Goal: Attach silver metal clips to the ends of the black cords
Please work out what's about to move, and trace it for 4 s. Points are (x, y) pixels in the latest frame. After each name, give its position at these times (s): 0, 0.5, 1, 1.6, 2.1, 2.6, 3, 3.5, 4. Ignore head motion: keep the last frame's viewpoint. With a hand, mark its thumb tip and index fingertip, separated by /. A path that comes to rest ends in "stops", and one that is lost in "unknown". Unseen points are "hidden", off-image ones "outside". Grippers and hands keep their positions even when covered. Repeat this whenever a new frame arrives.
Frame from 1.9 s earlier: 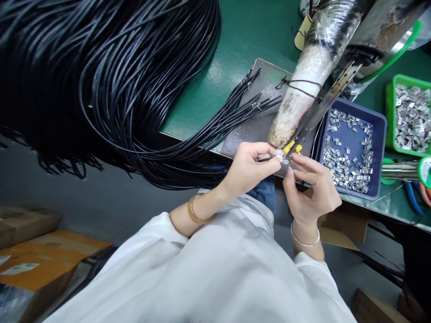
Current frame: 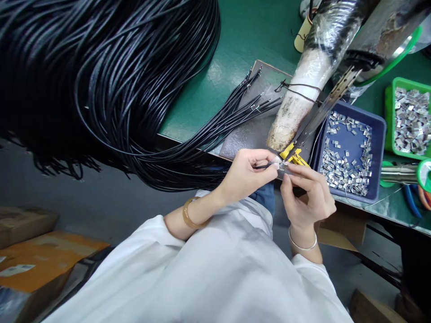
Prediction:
black cord: (263, 167) (266, 180) (260, 173) (262, 168) (260, 170) (237, 180) hidden hidden hidden
black cord: hidden hidden hidden hidden hidden hidden (227, 146) (241, 186) (256, 171)
silver metal clip: (283, 167) (282, 175) (285, 171) (283, 164) (283, 166) (262, 177) hidden hidden hidden
silver metal clip: hidden hidden hidden hidden hidden hidden hidden (341, 165) (306, 171)
thin silver solder wire: (288, 173) hidden hidden (288, 167) (285, 174) (329, 147) (353, 132) hidden hidden
left hand: (281, 167)/(279, 172) (282, 182)/(280, 185) (283, 177)/(283, 175) (289, 166)/(279, 170) (286, 167)/(278, 171) (257, 182)/(261, 179) (222, 152)/(223, 146) (255, 191)/(259, 195) (277, 175)/(272, 179)
right hand: (284, 174)/(288, 177) (284, 179)/(285, 177) (317, 182)/(324, 178) (287, 173)/(291, 175) (283, 176)/(287, 179) unknown

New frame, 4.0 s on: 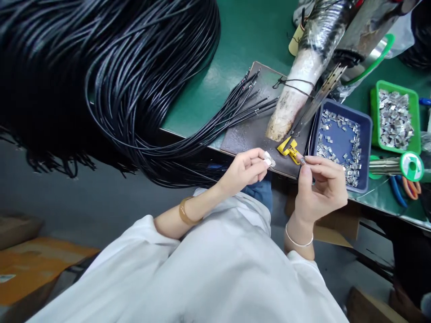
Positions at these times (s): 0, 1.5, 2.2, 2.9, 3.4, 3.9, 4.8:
black cord: (256, 161) (260, 163) (262, 158) (262, 155) (264, 153) (262, 156) (257, 162)
silver metal clip: (302, 160) (283, 164) (281, 157) (281, 155) (283, 153) (281, 154) (282, 161)
thin silver solder wire: hidden (290, 170) (285, 164) (287, 160) (287, 156) (287, 157) hidden
left hand: (276, 164)/(271, 169) (280, 164)/(275, 166) (279, 159)/(281, 160) (280, 156)/(281, 157) (282, 157)/(281, 158) (280, 156)/(278, 159) (278, 164)/(278, 167)
right hand: (302, 165)/(307, 166) (288, 171)/(292, 170) (283, 166)/(286, 169) (283, 164)/(287, 166) (284, 160)/(286, 161) (283, 162)/(286, 163) (286, 163)/(290, 165)

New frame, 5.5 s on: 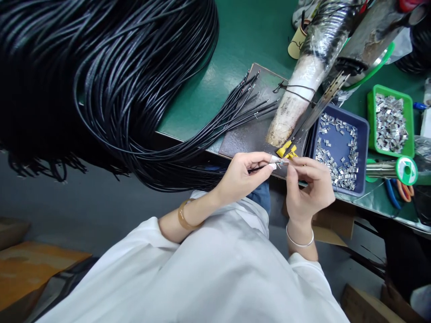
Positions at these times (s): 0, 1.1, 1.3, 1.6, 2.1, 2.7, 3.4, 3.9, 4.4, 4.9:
black cord: (257, 169) (259, 166) (257, 168) (257, 170) (256, 178) (260, 165) (258, 165) (249, 188) hidden hidden
silver metal clip: (284, 161) (283, 160) (281, 162) (282, 162) (281, 171) (283, 161) (283, 164) (262, 192) hidden hidden
thin silver solder wire: hidden (287, 164) (283, 167) (284, 166) (285, 165) (287, 164) (288, 170) (373, 208) (348, 151) (341, 135)
left hand: (278, 168)/(283, 166) (279, 163)/(281, 162) (278, 164)/(277, 164) (277, 166)/(277, 167) (278, 176)/(282, 177) (280, 161)/(279, 166) (283, 169)/(277, 171) (256, 194)/(259, 197) (223, 130)/(223, 120) (208, 138)/(205, 136)
right hand: (287, 168)/(292, 168) (283, 167)/(288, 172) (280, 170)/(285, 173) (291, 171)/(293, 169) (287, 174)/(287, 174) (283, 168)/(287, 171) (286, 171)/(290, 173) (314, 282)/(297, 282) unknown

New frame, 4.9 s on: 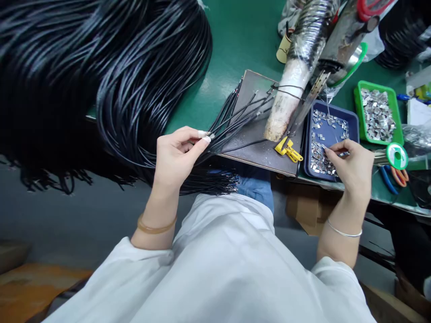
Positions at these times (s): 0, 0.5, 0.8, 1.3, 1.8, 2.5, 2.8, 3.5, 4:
black cord: (214, 131) (200, 109) (254, 141) (267, 187) (261, 163) (261, 163) (260, 164) (260, 166) (259, 158)
silver metal clip: hidden hidden hidden (305, 160) (280, 161) (281, 163) (280, 164) (280, 172) (279, 163)
thin silver solder wire: (333, 128) (331, 127) (332, 129) hidden hidden hidden hidden hidden (286, 172)
left hand: (211, 139)/(207, 138) (201, 121)/(196, 113) (253, 145)/(253, 141) (281, 191)/(283, 193) (287, 169)/(276, 173) (287, 171)/(274, 175) (286, 172)/(273, 176) (283, 177)/(277, 178) (281, 163)/(277, 165)
right hand: (325, 152)/(331, 153) (326, 152)/(329, 152) (327, 151)/(330, 152) (309, 165)/(316, 168) (283, 165)/(282, 163) (281, 167)/(281, 164) (280, 167)/(280, 165) (279, 171)/(279, 170) (284, 174)/(288, 173)

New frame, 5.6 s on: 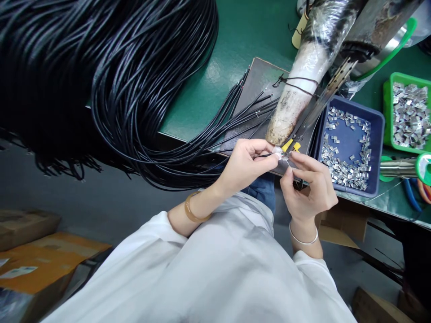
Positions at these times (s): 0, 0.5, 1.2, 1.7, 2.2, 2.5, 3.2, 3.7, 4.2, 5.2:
black cord: (264, 155) (264, 157) (262, 158) (261, 165) (255, 167) (257, 168) (260, 166) (262, 159) (259, 163) (256, 196)
silver metal clip: (285, 157) (284, 158) (283, 159) (284, 162) (281, 169) (282, 166) (283, 162) (285, 159) (282, 163) (275, 199)
thin silver solder wire: (290, 165) (290, 166) (290, 167) hidden hidden hidden hidden (290, 163) (288, 171) (339, 135)
left hand: (281, 158)/(282, 160) (281, 159)/(282, 163) (280, 161)/(282, 164) (280, 169)/(280, 170) (279, 173)/(273, 182) (275, 172)/(278, 178) (278, 164)/(281, 169) (283, 160)/(284, 163) (281, 164)/(280, 167) (267, 201)/(271, 202)
right hand: (286, 168)/(289, 172) (287, 168)/(289, 170) (285, 169)/(289, 174) (291, 165)/(293, 167) (293, 179)/(294, 175) (281, 173)/(282, 172) (292, 171)/(297, 170) (287, 168)/(292, 169) (284, 175)/(287, 176) (345, 183)/(348, 187)

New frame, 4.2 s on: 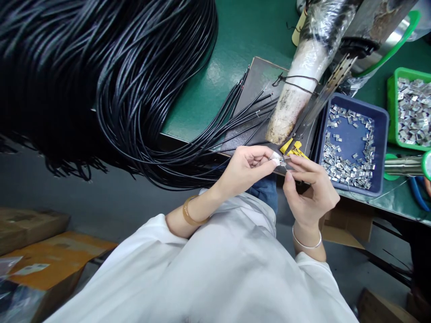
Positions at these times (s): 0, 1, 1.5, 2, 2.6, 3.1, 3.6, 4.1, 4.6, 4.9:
black cord: (259, 162) (257, 196) hidden hidden hidden hidden hidden hidden hidden hidden
black cord: hidden hidden (218, 125) (266, 175) (262, 170) (265, 171) (260, 163) (262, 159) stops
silver metal clip: (283, 162) (276, 199) hidden hidden hidden hidden hidden hidden hidden hidden
silver metal clip: hidden hidden hidden hidden (288, 164) (288, 173) (283, 167) (284, 159) stops
thin silver solder wire: (289, 170) (341, 133) (360, 119) (361, 119) hidden hidden (288, 175) (289, 166) stops
left hand: (281, 163)/(280, 166) (268, 200)/(272, 201) (220, 130)/(221, 130) (284, 190)/(285, 185) (286, 176)/(284, 176) (289, 185)/(283, 186) (284, 171)/(279, 170) (283, 164)/(283, 163) (284, 159)/(283, 160) (281, 160)/(283, 161)
right hand: (284, 174)/(288, 175) (347, 181)/(350, 185) (340, 149)/(345, 150) (346, 149)/(351, 149) (291, 171)/(291, 169) (287, 174)/(287, 173) (288, 178)/(290, 179) (286, 170)/(289, 174) (287, 166)/(289, 166) (286, 168)/(289, 171)

